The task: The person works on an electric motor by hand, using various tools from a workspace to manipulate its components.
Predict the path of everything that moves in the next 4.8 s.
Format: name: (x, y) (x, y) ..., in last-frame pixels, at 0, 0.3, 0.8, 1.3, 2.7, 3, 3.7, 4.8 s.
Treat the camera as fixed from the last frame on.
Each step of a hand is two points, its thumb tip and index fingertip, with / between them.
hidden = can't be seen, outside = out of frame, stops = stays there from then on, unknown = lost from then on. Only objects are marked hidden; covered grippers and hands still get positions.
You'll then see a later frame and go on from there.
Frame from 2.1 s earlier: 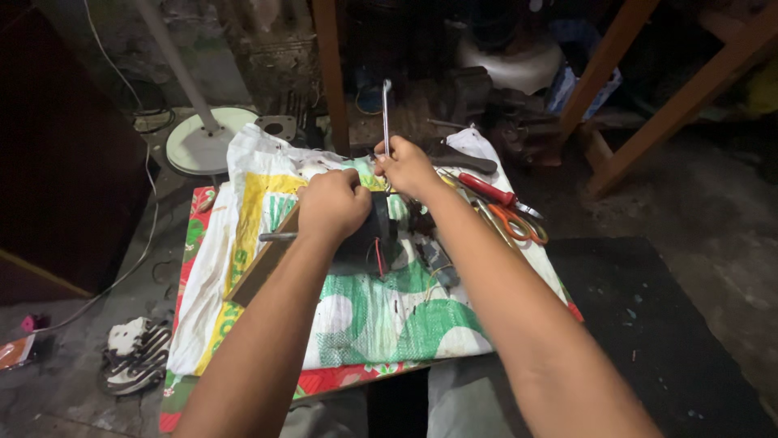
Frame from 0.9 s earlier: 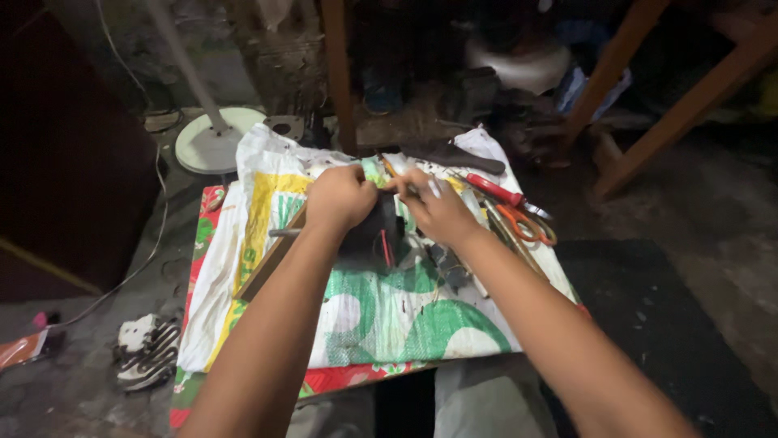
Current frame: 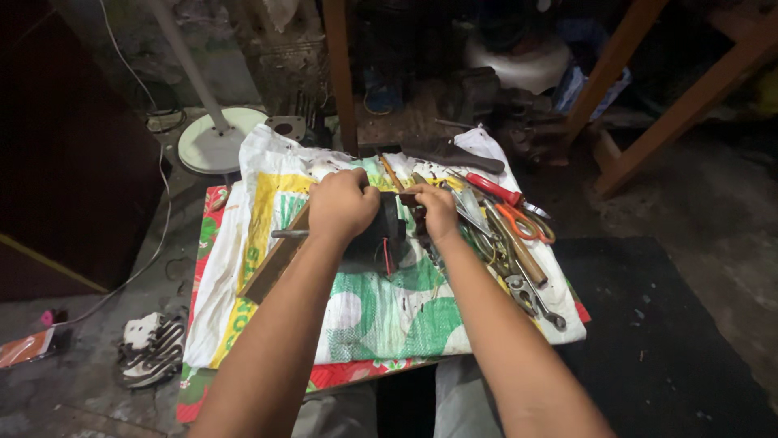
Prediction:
right hand: (418, 196)/(407, 193) (401, 204)/(401, 196) (401, 207)/(402, 198) (403, 203)/(401, 191) (404, 212)/(402, 190) (407, 213)/(405, 193) stops

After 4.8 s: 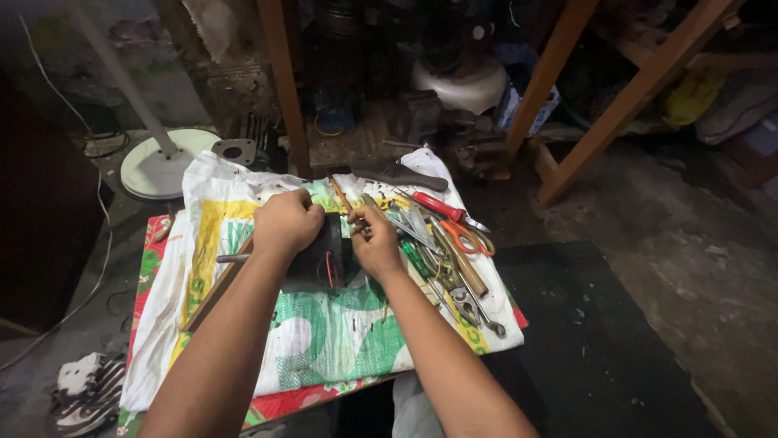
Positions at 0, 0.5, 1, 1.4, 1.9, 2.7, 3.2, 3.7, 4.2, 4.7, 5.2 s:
left hand: (317, 208)/(308, 209) (316, 207)/(309, 208) (319, 207)/(310, 209) (312, 203)/(294, 201) (309, 203)/(290, 200) (293, 209)/(277, 219) (284, 205)/(274, 217) (286, 206)/(265, 222) (286, 204)/(268, 214) (287, 205)/(272, 213) (288, 203)/(277, 218)
right hand: (355, 232)/(348, 215) (355, 231)/(347, 213) (355, 230)/(351, 212) (348, 224)/(348, 205) (344, 225)/(346, 212) (345, 215)/(345, 214) stops

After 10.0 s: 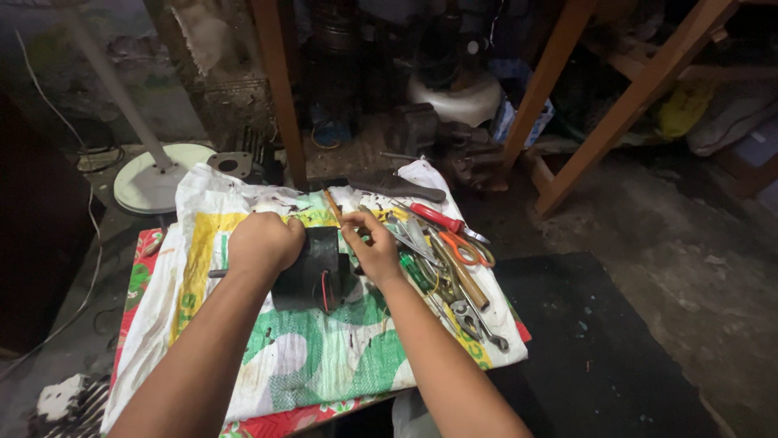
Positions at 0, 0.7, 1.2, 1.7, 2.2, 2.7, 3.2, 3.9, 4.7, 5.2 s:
left hand: (293, 219)/(278, 236) (292, 219)/(277, 235) (294, 219)/(277, 232) (291, 220)/(274, 229) (289, 219)/(271, 229) (290, 219)/(272, 230) (274, 220)/(271, 221) (272, 226)/(276, 229) (268, 229)/(271, 236) (268, 221)/(273, 233)

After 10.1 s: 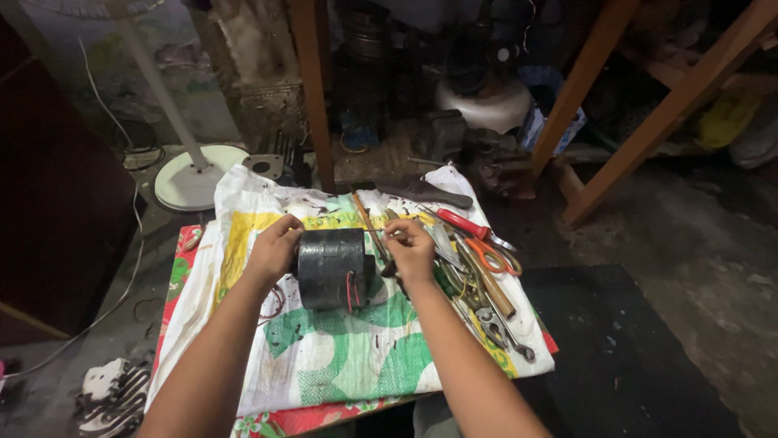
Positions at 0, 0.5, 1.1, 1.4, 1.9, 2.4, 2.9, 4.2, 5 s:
right hand: (385, 237)/(387, 229) (384, 230)/(381, 234) (382, 231)/(382, 226) (386, 236)/(392, 218) (383, 229)/(385, 234) (379, 235)/(384, 214) (375, 233)/(373, 223) stops

